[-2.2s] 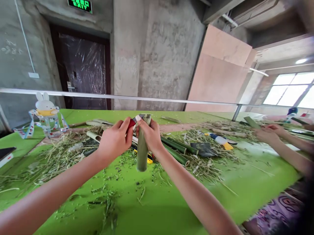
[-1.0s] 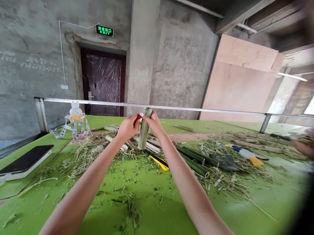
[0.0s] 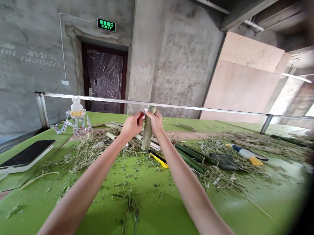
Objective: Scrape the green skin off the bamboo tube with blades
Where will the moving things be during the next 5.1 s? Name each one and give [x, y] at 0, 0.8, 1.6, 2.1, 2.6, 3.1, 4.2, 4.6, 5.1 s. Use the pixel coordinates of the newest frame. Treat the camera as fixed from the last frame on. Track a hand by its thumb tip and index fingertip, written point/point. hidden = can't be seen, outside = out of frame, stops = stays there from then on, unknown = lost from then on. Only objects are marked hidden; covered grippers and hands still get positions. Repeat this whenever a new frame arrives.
scraped green bamboo tube: [148, 129] [151, 129] [150, 129] [153, 130] [153, 130] [155, 131] [152, 129] [154, 129] [152, 131]

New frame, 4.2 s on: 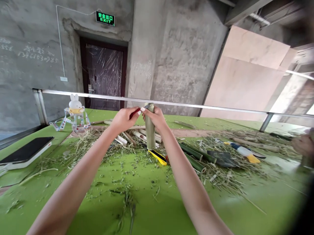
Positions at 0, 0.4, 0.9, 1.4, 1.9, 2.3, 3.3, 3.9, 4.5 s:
left hand: [140, 114]/[142, 112] [141, 115]/[144, 115] [141, 115]/[143, 114] [136, 109]/[139, 111] [142, 114]/[144, 117] [143, 115]/[145, 116] [140, 115]/[142, 116] [141, 116]/[144, 118] [142, 116]/[143, 121]

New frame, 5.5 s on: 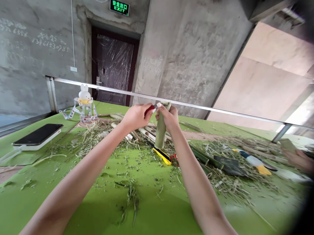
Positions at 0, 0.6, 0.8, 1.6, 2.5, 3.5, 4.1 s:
scraped green bamboo tube: [161, 126] [159, 127] [158, 125] [164, 122] [162, 122] [153, 161] [157, 163]
red-handled knife: [150, 108] [141, 102] [144, 106] [148, 107] [151, 105] [128, 122] [125, 133]
left hand: [152, 112]/[153, 112] [144, 106]/[143, 107] [147, 110]/[146, 112] [154, 109]/[151, 117] [154, 108]/[155, 111] [130, 129]/[129, 121] [128, 138]/[128, 131]
right hand: [158, 103]/[160, 111] [156, 111]/[155, 110] [157, 109]/[157, 109] [157, 106]/[159, 104] [161, 102]/[161, 102] [143, 161]/[144, 147] [172, 172]/[168, 159]

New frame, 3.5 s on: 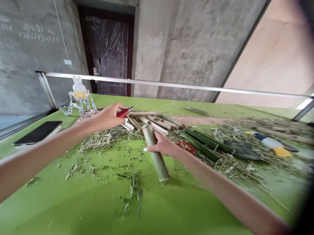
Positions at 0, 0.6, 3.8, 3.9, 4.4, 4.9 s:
scraped green bamboo tube: [156, 152] [160, 153] [161, 127] stops
red-handled knife: [125, 112] [122, 125] [144, 150] [145, 151] [144, 148] [143, 146]
left hand: [126, 120]/[126, 111] [125, 130]/[125, 123] [143, 152]/[142, 152] [141, 151]/[143, 151] [142, 150]/[141, 150] [138, 145]/[141, 148]
right hand: [145, 152]/[145, 138] [176, 162]/[171, 149] [156, 114]/[155, 116] [155, 113]/[153, 116] [160, 111]/[156, 115] [159, 113]/[156, 116]

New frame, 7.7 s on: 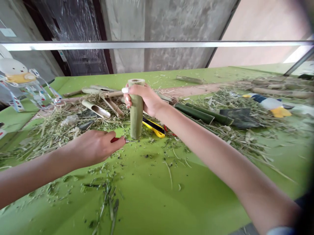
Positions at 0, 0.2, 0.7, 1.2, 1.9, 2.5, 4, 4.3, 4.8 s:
scraped green bamboo tube: [136, 110] [136, 111] [135, 111] [138, 111] [141, 112] [143, 119] [147, 120] [149, 118] [143, 121]
red-handled knife: [119, 140] [123, 139] [126, 140] [131, 138] [120, 144] [124, 148] [125, 153] [125, 155] [127, 157]
left hand: [111, 143]/[118, 142] [113, 142]/[123, 140] [110, 146]/[123, 143] [126, 141]/[123, 143] [118, 145]/[120, 140] [119, 154]/[121, 144] [125, 157]/[121, 150] [125, 161]/[121, 151] [128, 163]/[123, 153]
right hand: [124, 93]/[126, 96] [127, 94]/[127, 93] [118, 91]/[127, 101] [123, 95]/[128, 101] [135, 88]/[140, 90] [129, 101]/[136, 102] [140, 103]/[144, 105] [145, 101]/[150, 102] [132, 106]/[137, 108]

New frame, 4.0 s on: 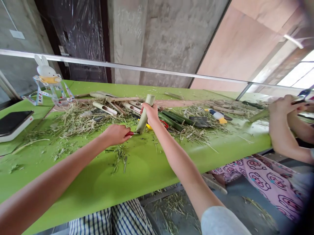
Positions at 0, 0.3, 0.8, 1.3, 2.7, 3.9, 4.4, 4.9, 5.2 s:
red-handled knife: [130, 134] [131, 134] [133, 135] [134, 133] [135, 133] [136, 132] [138, 131] [133, 135] [132, 132]
left hand: [131, 135]/[127, 133] [132, 136]/[128, 132] [133, 137]/[129, 134] [133, 137]/[133, 133] [133, 135]/[134, 135] [134, 134]/[134, 134] [136, 134]/[136, 133] [132, 136]/[132, 135] [131, 134]/[132, 132]

